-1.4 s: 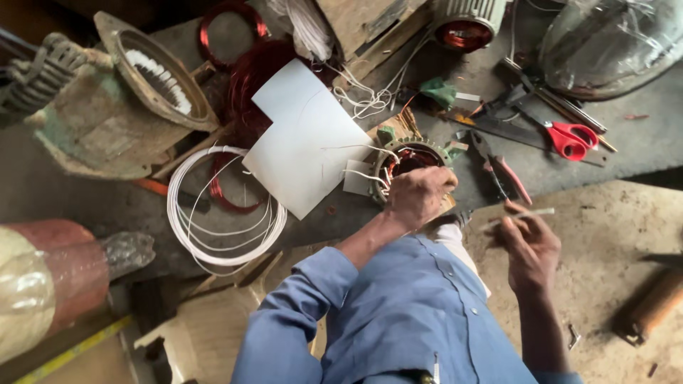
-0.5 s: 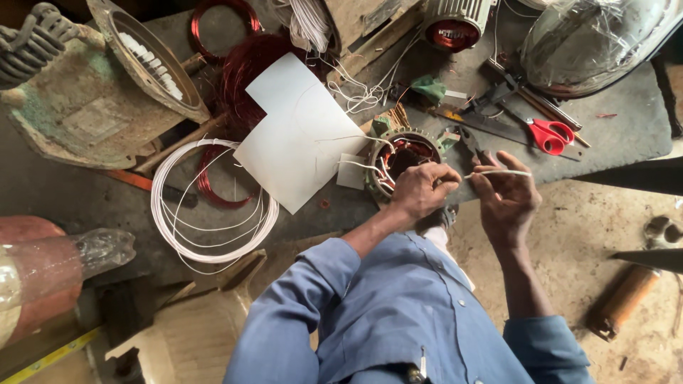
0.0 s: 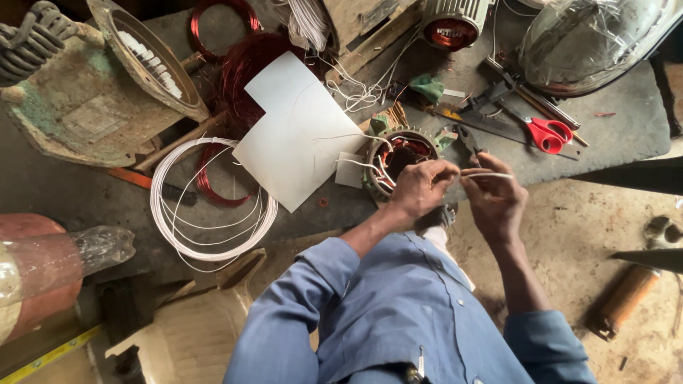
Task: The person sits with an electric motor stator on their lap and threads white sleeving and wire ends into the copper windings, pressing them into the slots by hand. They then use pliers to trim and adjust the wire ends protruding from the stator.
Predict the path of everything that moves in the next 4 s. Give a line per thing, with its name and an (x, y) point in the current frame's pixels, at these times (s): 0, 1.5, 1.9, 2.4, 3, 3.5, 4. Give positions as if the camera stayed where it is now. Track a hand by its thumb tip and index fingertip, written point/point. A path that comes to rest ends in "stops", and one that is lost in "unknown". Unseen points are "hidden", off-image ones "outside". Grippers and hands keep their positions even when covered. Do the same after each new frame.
short white insulating sleeve: (487, 176) (463, 150) (453, 153) (449, 142) (458, 151) (455, 170) (453, 166)
left hand: (452, 178)/(457, 170) (443, 170)/(456, 144) (439, 165)/(457, 135) (447, 158)/(465, 138) (465, 154)/(464, 146) (465, 172)/(472, 159) (462, 170)/(465, 155)
right hand: (466, 179)/(480, 158) (452, 157)/(460, 151) (443, 164)/(454, 167) (452, 163)/(449, 153) (515, 172)/(525, 163) (464, 182)/(472, 169) (466, 176)/(469, 167)

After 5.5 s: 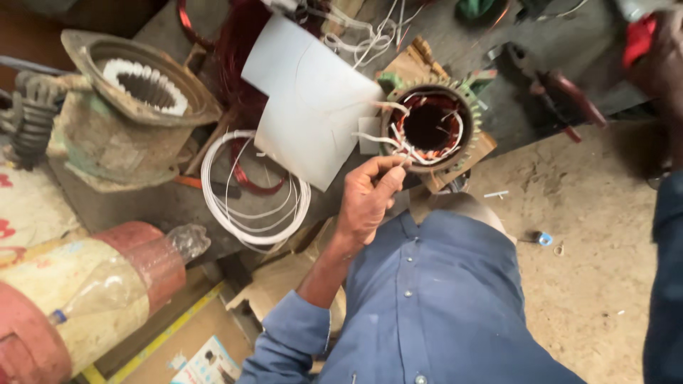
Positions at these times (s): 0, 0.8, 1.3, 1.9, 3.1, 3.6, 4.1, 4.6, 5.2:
red-handled scissors: hidden (541, 221) (579, 98) (578, 86) stops
short white insulating sleeve: (399, 155) (506, 171) (429, 150) (399, 166) (506, 112) (488, 117) (474, 106) hidden hidden
left hand: (400, 173)/(407, 164) (504, 181)/(502, 178) (449, 144)/(445, 123) (432, 147)/(436, 139) (474, 134)/(473, 119) (473, 132)/(472, 117) (460, 131)/(463, 102) (450, 134)/(459, 112) (443, 133)/(453, 114)

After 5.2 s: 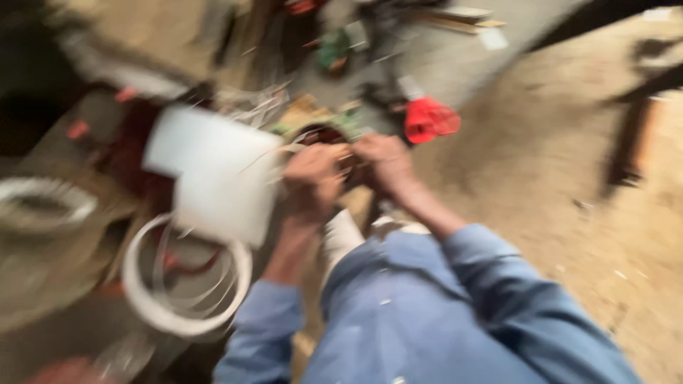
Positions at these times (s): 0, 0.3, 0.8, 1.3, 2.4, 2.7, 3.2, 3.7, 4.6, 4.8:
thin copper lead wire: hidden hidden hidden (373, 167) (367, 178) (367, 178) (369, 181) (366, 185) stops
left hand: (339, 166)/(341, 150) (339, 157)/(335, 136) (358, 153)/(360, 139) (357, 169)/(359, 160) (355, 176)/(356, 170) (359, 178)/(358, 173) (358, 183)/(357, 177) (361, 187)/(359, 181) stops
right hand: (351, 168)/(352, 154) (336, 158)/(334, 137) (364, 146)/(369, 138) (389, 158)/(390, 165) (375, 179)/(375, 178) (374, 179)/(374, 180) (377, 175)/(378, 172) (367, 189)/(371, 184) (379, 192)/(380, 179) (370, 191)/(373, 184)

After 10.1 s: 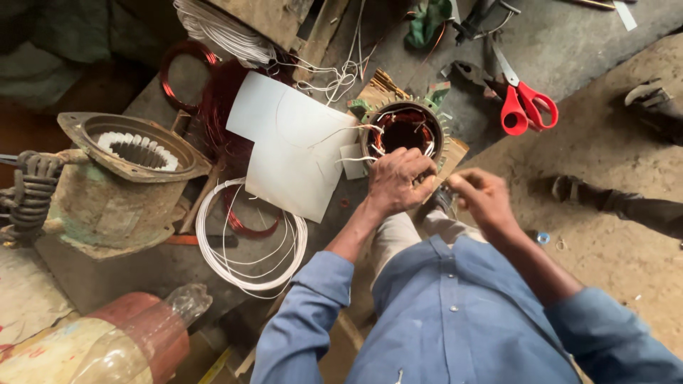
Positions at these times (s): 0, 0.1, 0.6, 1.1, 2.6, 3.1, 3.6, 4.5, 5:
red-handled scissors: (521, 96) (521, 96) (521, 96) (521, 96) (521, 96) (521, 96) (521, 96) (586, 35) (589, 36)
pliers with pink handles: (483, 82) (483, 82) (483, 82) (483, 82) (483, 82) (483, 82) (483, 82) (483, 82) (521, 113)
left hand: (433, 180)/(431, 173) (433, 180)/(431, 173) (434, 180)/(431, 173) (436, 181)/(432, 174) (434, 168)/(433, 164) (435, 166)/(435, 162) (432, 168)/(431, 165) (435, 172)/(436, 169) (435, 179)/(440, 174)

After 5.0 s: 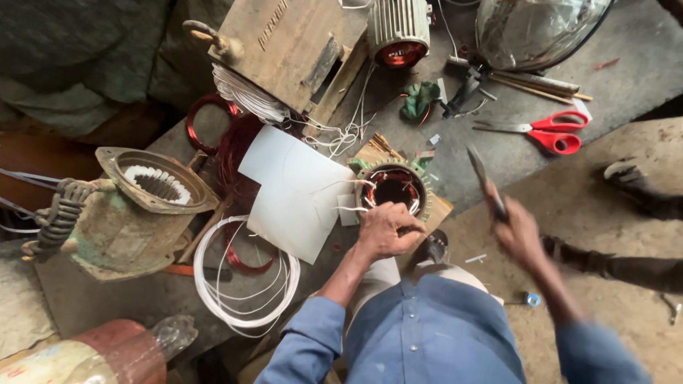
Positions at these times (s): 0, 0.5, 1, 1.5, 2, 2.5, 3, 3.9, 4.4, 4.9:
pliers with pink handles: (489, 187) (466, 267) (457, 264) (458, 266) (458, 275) (476, 273) (456, 269) (469, 281) (460, 268) (458, 270)
right hand: (485, 211)/(488, 199) (463, 284)/(469, 267) (453, 283)/(470, 273) (470, 287)/(466, 262) (468, 288)/(462, 289) (480, 288)/(483, 270) (454, 290)/(459, 280) (476, 314)/(470, 291) (462, 282)/(469, 272) (460, 289)/(470, 279)

